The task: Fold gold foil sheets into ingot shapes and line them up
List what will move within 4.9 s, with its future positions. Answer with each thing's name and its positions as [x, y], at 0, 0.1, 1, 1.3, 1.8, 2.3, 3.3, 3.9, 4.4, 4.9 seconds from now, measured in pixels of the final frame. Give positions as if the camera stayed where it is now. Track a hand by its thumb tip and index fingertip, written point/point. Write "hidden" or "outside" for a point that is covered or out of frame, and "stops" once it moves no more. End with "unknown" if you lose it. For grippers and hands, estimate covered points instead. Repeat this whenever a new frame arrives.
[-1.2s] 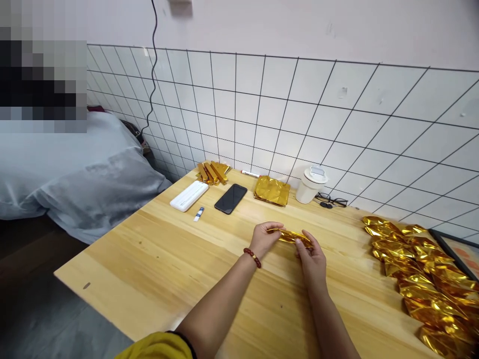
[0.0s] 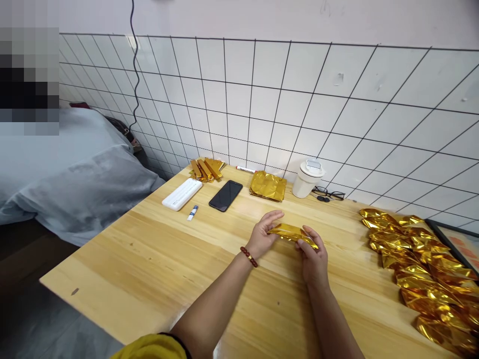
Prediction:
left hand: [284, 232]/[285, 216] [284, 234]/[286, 217] [291, 237]/[287, 223] [286, 231]/[284, 220] [282, 224]/[282, 219] [288, 236]/[288, 225] [289, 232]/[288, 230] [285, 224]/[288, 226] [287, 225]/[293, 226] [286, 224]/[289, 223]
right hand: [298, 239]/[303, 228] [298, 240]/[303, 230] [308, 234]/[306, 228] [300, 239]/[306, 227] [305, 235]/[306, 231] [307, 235]/[309, 231] [299, 234]/[302, 229] [298, 233]/[294, 229] [310, 232]/[299, 228] [308, 233]/[298, 229]

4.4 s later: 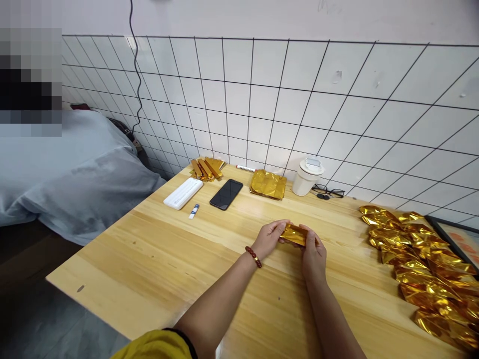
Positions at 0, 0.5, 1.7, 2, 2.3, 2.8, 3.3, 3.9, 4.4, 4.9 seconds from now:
folded gold foil ingot: [293, 234] [292, 234] [290, 230] [293, 231] [291, 230] [289, 231] [289, 231] [284, 229] [287, 231] [287, 232]
left hand: [287, 223]/[293, 224] [286, 221]/[289, 221] [281, 221]/[284, 218] [286, 222]/[288, 219] [282, 219]/[285, 216] [291, 229]/[283, 212] [289, 223]/[287, 223] stops
right hand: [310, 230]/[300, 226] [308, 230]/[299, 227] [302, 234]/[300, 226] [308, 230]/[301, 225] [309, 230]/[300, 224] [308, 231]/[299, 223] [307, 231]/[293, 227] [299, 233]/[294, 224] [291, 234]/[298, 221] [299, 232]/[291, 229]

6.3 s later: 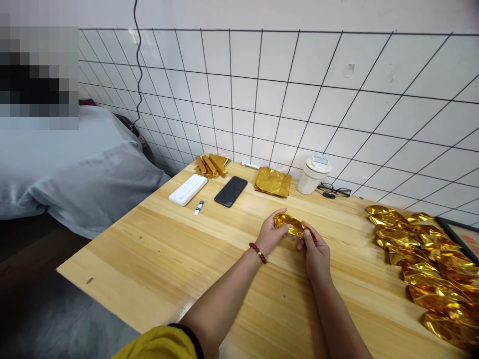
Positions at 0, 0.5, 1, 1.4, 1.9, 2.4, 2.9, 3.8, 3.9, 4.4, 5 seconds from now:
left hand: [294, 226]/[288, 209] [285, 218]/[283, 211] [280, 215]/[282, 211] [281, 218]/[283, 210] [289, 218]/[283, 222] [289, 217]/[287, 222] [289, 222]/[284, 207] [298, 227]/[296, 229] [296, 224]/[294, 229] [285, 215]/[284, 220] [283, 211]/[288, 221]
right hand: [305, 230]/[301, 221] [303, 230]/[298, 223] [300, 232]/[296, 223] [303, 231]/[298, 224] [302, 231]/[300, 240] [293, 232]/[296, 244] [294, 233]/[294, 242] [299, 230]/[299, 241] [299, 230]/[299, 242] [302, 231]/[299, 240] [308, 229]/[304, 238]

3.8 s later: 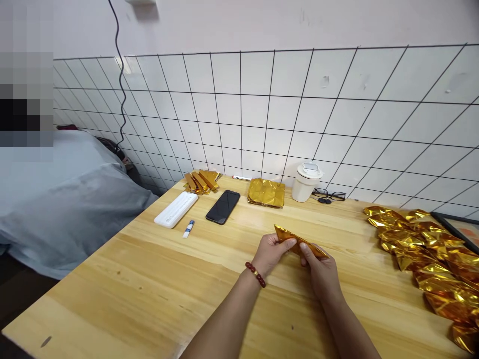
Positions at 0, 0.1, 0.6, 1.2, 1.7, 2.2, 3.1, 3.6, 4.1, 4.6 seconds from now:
left hand: [298, 240]/[296, 242] [295, 237]/[294, 242] [283, 228]/[283, 234] [280, 224]/[287, 234] [295, 235]/[296, 245] [298, 238]/[294, 251] [284, 226]/[283, 241] [280, 226]/[286, 233] [277, 224]/[280, 233] [285, 227]/[284, 236]
right hand: [300, 243]/[301, 256] [300, 243]/[301, 258] [303, 244]/[301, 254] [309, 242]/[306, 252] [298, 246]/[299, 256] [298, 244]/[298, 262] [310, 242]/[304, 256] stops

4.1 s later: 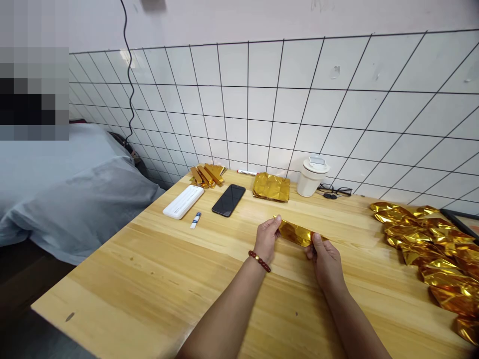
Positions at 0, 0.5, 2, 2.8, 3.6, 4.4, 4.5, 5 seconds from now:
folded gold foil ingot: [297, 233] [301, 228] [303, 234] [305, 234] [308, 237] stops
left hand: [283, 216]/[286, 225] [291, 219]/[289, 228] [300, 231]/[292, 211] [296, 224]/[296, 217] [298, 226]/[301, 221] [300, 228]/[303, 220] stops
right hand: [314, 234]/[309, 247] [314, 232]/[313, 247] [302, 238]/[307, 225] [319, 232]/[309, 227] unknown

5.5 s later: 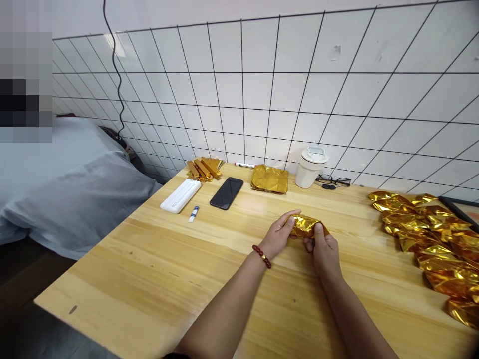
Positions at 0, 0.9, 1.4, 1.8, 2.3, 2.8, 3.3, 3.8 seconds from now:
folded gold foil ingot: [307, 226] [304, 227] [304, 226] [303, 226] [302, 225] [302, 222] [299, 218] [267, 254]
left hand: [297, 217]/[302, 212] [293, 214]/[300, 214] [296, 216]/[299, 212] [293, 213]/[299, 213] [292, 213]/[300, 215] [285, 208]/[293, 209] [302, 234]/[292, 211] [271, 269]/[268, 241]
right hand: [317, 221]/[307, 237] [314, 223]/[304, 237] [315, 222]/[305, 236] [313, 223]/[303, 236] [312, 224]/[302, 235] [324, 223]/[312, 215] [332, 223]/[316, 214] [327, 254]/[310, 237]

